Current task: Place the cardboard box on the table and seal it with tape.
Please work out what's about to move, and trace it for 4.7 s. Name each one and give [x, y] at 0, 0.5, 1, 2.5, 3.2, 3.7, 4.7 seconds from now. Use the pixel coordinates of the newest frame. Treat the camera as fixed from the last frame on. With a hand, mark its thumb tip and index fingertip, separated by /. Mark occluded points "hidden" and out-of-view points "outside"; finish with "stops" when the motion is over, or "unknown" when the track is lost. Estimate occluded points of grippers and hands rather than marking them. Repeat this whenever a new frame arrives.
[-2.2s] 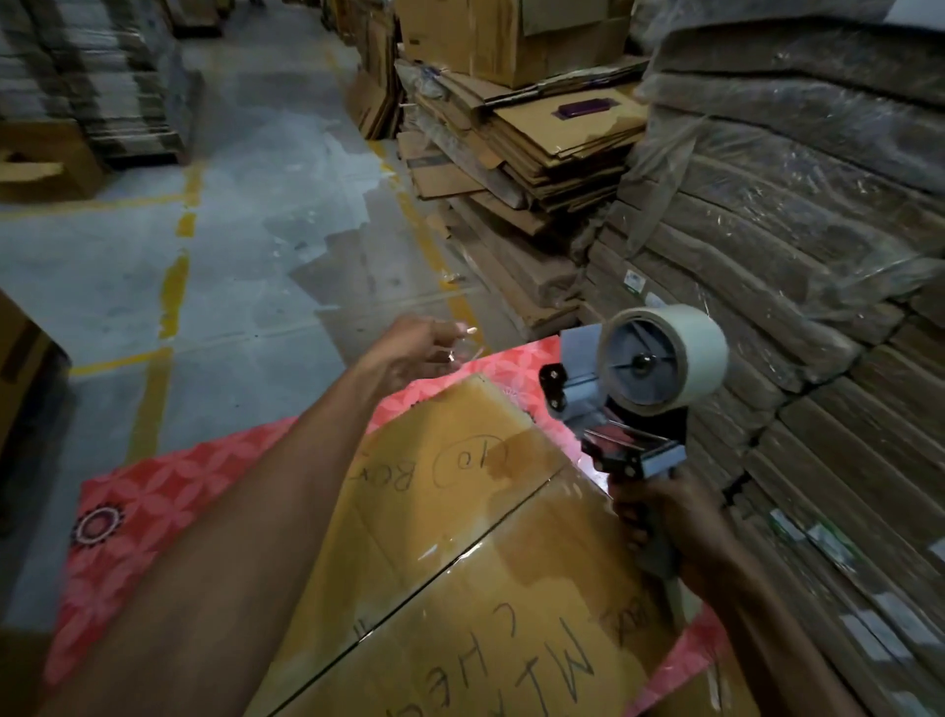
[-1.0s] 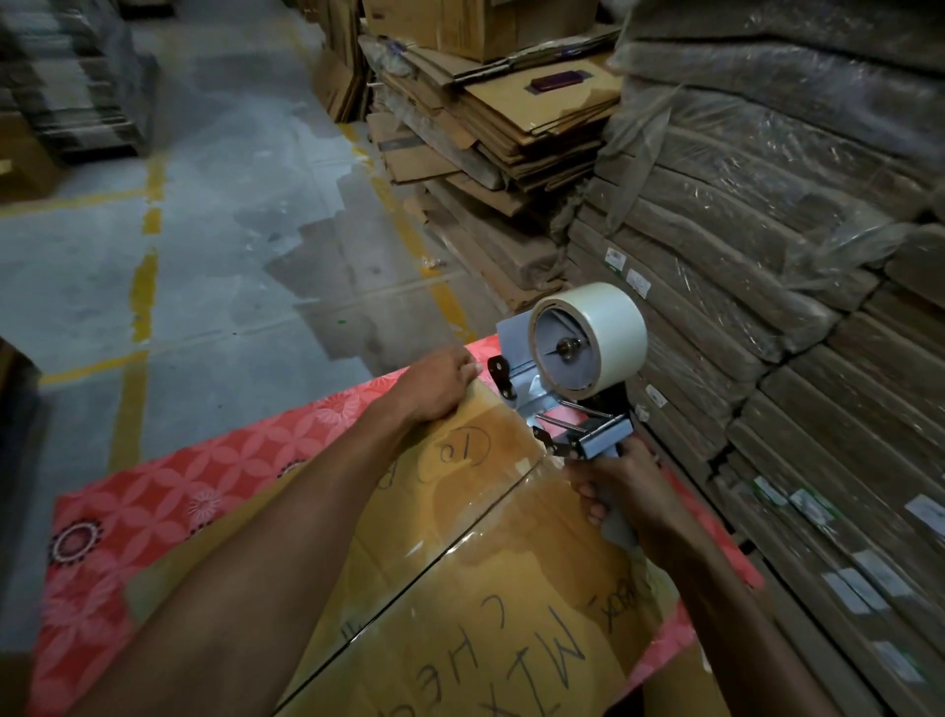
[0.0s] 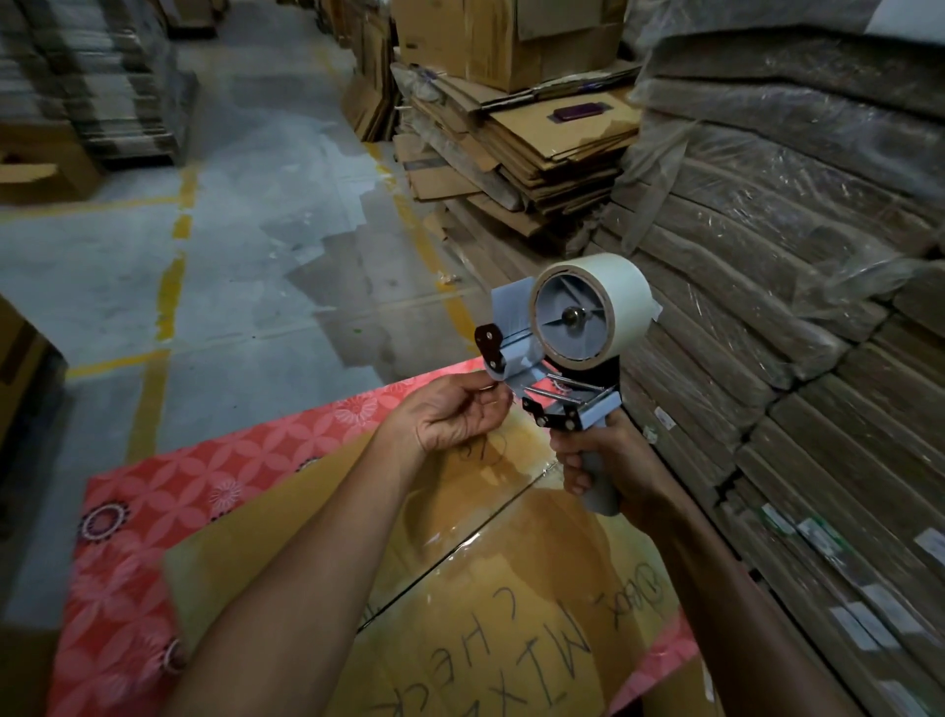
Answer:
handheld tape dispenser with tape roll: [569, 362] [553, 365] [569, 392] [540, 382] [643, 475] [751, 550] [786, 548]
cardboard box with handwriting: [428, 574] [428, 574] [428, 574] [428, 574] [431, 621] [403, 596] [407, 595]
left hand: [497, 385]/[504, 389] [485, 403]/[487, 408] [457, 385]/[470, 381] [475, 367]/[480, 386] [522, 415]/[487, 367] [531, 384]/[498, 365] [654, 573]/[665, 566]
right hand: [549, 447]/[561, 443] [543, 452]/[549, 442] [574, 483]/[566, 459] [555, 462]/[564, 459] [675, 577]/[694, 575] [791, 681]/[802, 681] [808, 695]/[789, 653]

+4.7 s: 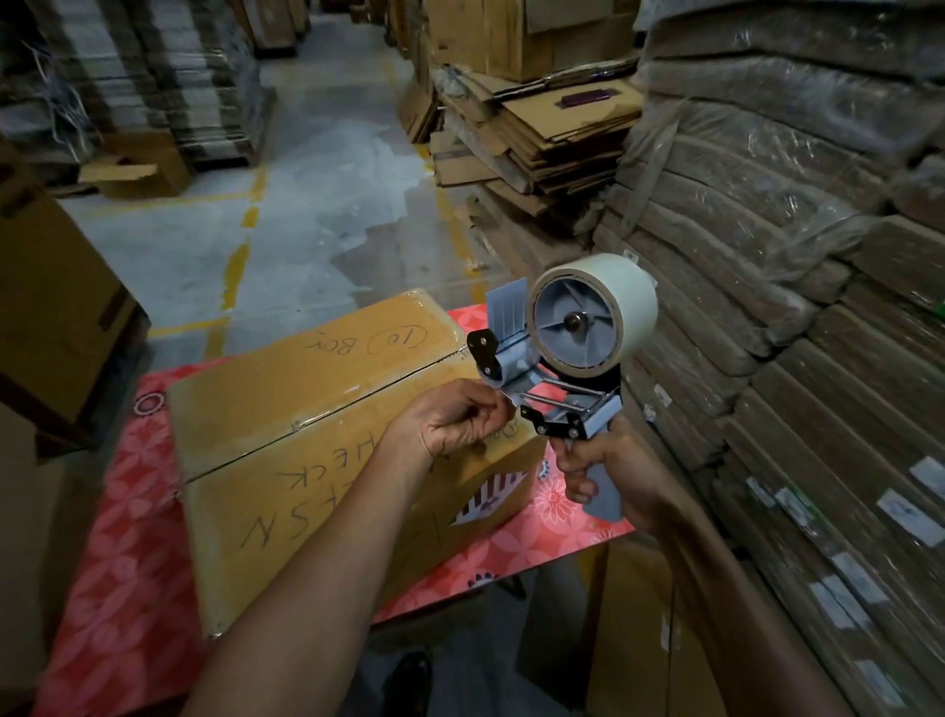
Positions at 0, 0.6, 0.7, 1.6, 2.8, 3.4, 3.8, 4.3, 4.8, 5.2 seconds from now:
handheld tape dispenser with tape roll: [565, 370] [542, 349] [537, 338] [505, 312] [507, 300] [513, 338] [494, 335] [500, 336] [558, 402] [584, 451]
left hand: [496, 410]/[490, 392] [479, 377]/[464, 363] [475, 372]/[459, 357] [458, 324]/[442, 316] [458, 334]/[440, 322] [447, 322]/[452, 326] [445, 323]/[461, 312] [445, 350]/[447, 337] [491, 347]/[464, 319] [500, 347]/[461, 318]
right hand: [564, 469]/[562, 447] [541, 436]/[536, 422] [535, 426]/[525, 407] [503, 384]/[504, 383] [505, 386]/[502, 374] [530, 425]/[531, 414] [512, 418]/[518, 414] [515, 419]/[518, 417] [574, 493]/[580, 484] [598, 543]/[610, 543]

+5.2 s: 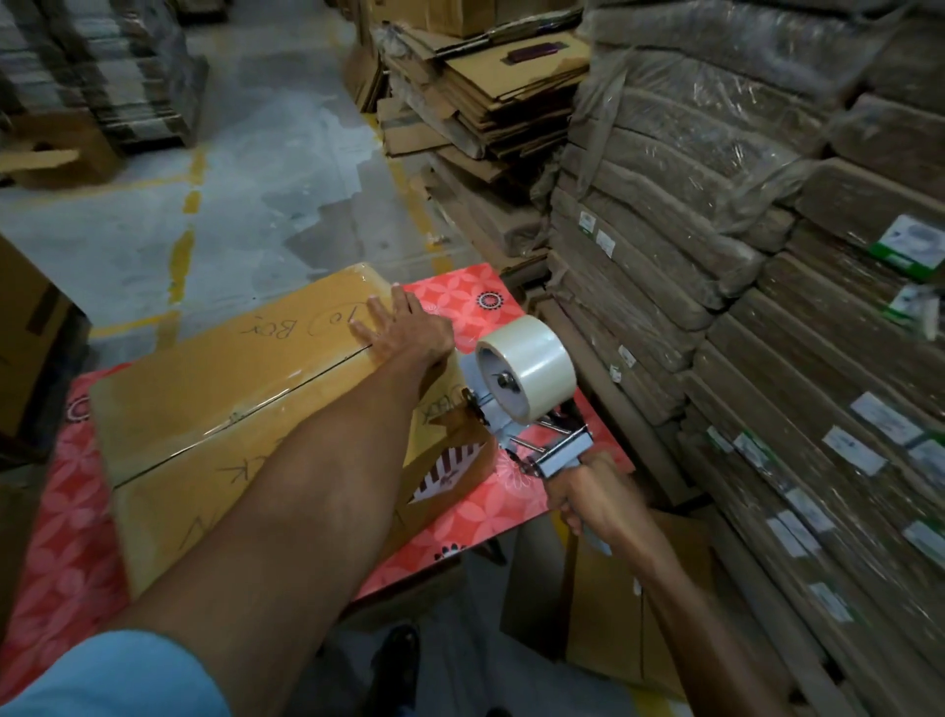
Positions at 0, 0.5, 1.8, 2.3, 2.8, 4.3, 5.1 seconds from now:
handheld tape dispenser with tape roll: [529, 414] [545, 431] [553, 419] stops
left hand: [448, 317]/[405, 289] [470, 338]/[433, 308] [499, 372]/[477, 329] [393, 300]/[400, 274] [396, 293]/[402, 275] [187, 450]/[195, 400] [123, 445]/[82, 412]
right hand: [549, 505]/[560, 503] [574, 519]/[585, 521] [549, 472]/[562, 478] [394, 320]/[394, 297] [438, 374]/[454, 334] [280, 416]/[285, 376] [331, 496]/[380, 417]

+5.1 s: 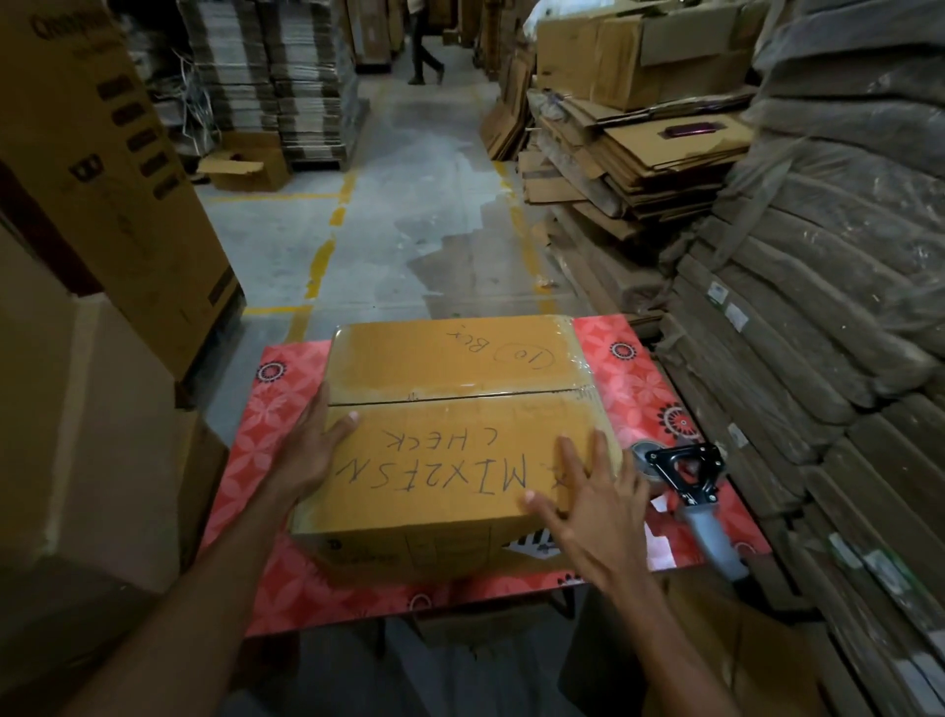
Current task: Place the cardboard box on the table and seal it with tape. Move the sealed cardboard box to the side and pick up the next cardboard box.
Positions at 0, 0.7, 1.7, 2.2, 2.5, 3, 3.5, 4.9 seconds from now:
cardboard box with handwriting: [458, 441] [492, 427] outside outside outside hidden hidden hidden
plain cardboard box with white label: [716, 650] [716, 650] [716, 650] [716, 650] [716, 650] [716, 650] [716, 650] [936, 688]
left hand: [356, 409]/[325, 375] [398, 440]/[376, 438] unknown
right hand: [526, 492]/[564, 435] [583, 467]/[598, 441] outside outside outside [359, 273]/[353, 257] outside outside

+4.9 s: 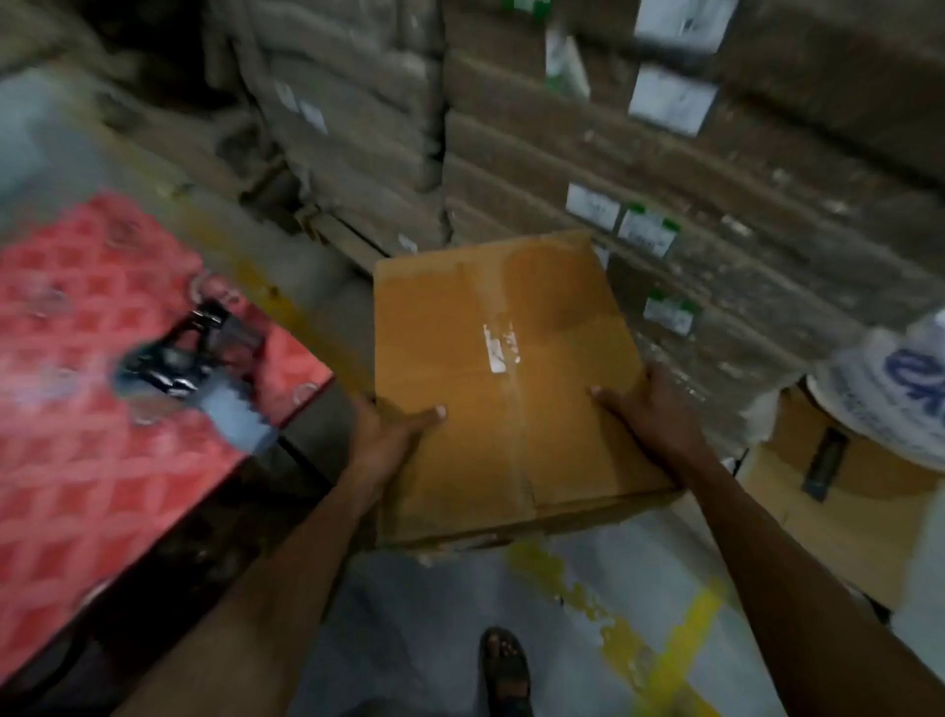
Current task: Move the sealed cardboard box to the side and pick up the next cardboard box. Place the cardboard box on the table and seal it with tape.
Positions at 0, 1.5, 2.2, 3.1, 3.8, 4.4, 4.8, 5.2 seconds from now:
handheld tape dispenser with tape roll: [192, 370] [192, 370] [183, 355] outside outside outside outside outside
plain cardboard box with white label: [509, 387] outside outside outside stops
left hand: [443, 411]/[394, 392] outside outside outside outside outside outside outside
right hand: [592, 381]/[630, 366] outside [198, 410]/[233, 412] outside outside outside outside outside

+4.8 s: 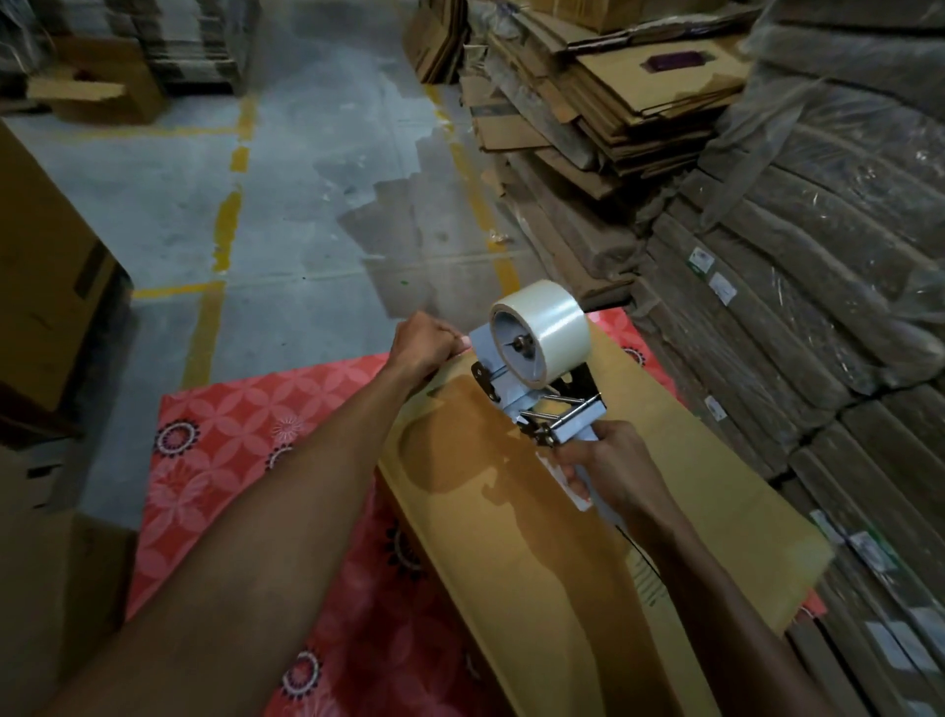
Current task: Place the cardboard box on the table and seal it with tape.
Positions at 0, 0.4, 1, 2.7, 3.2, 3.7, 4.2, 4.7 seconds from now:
handheld tape dispenser with tape roll: [537, 375] [546, 379] [638, 473] hidden hidden [849, 677] outside outside
left hand: [454, 347]/[466, 349] [461, 355]/[457, 366] [494, 342]/[474, 347] [556, 359]/[496, 322] [592, 448]/[541, 378] [619, 518]/[597, 431] [686, 500]/[620, 432] [716, 581]/[668, 484]
right hand: [551, 457]/[564, 463] [568, 459]/[569, 465] [641, 558]/[652, 562] unknown

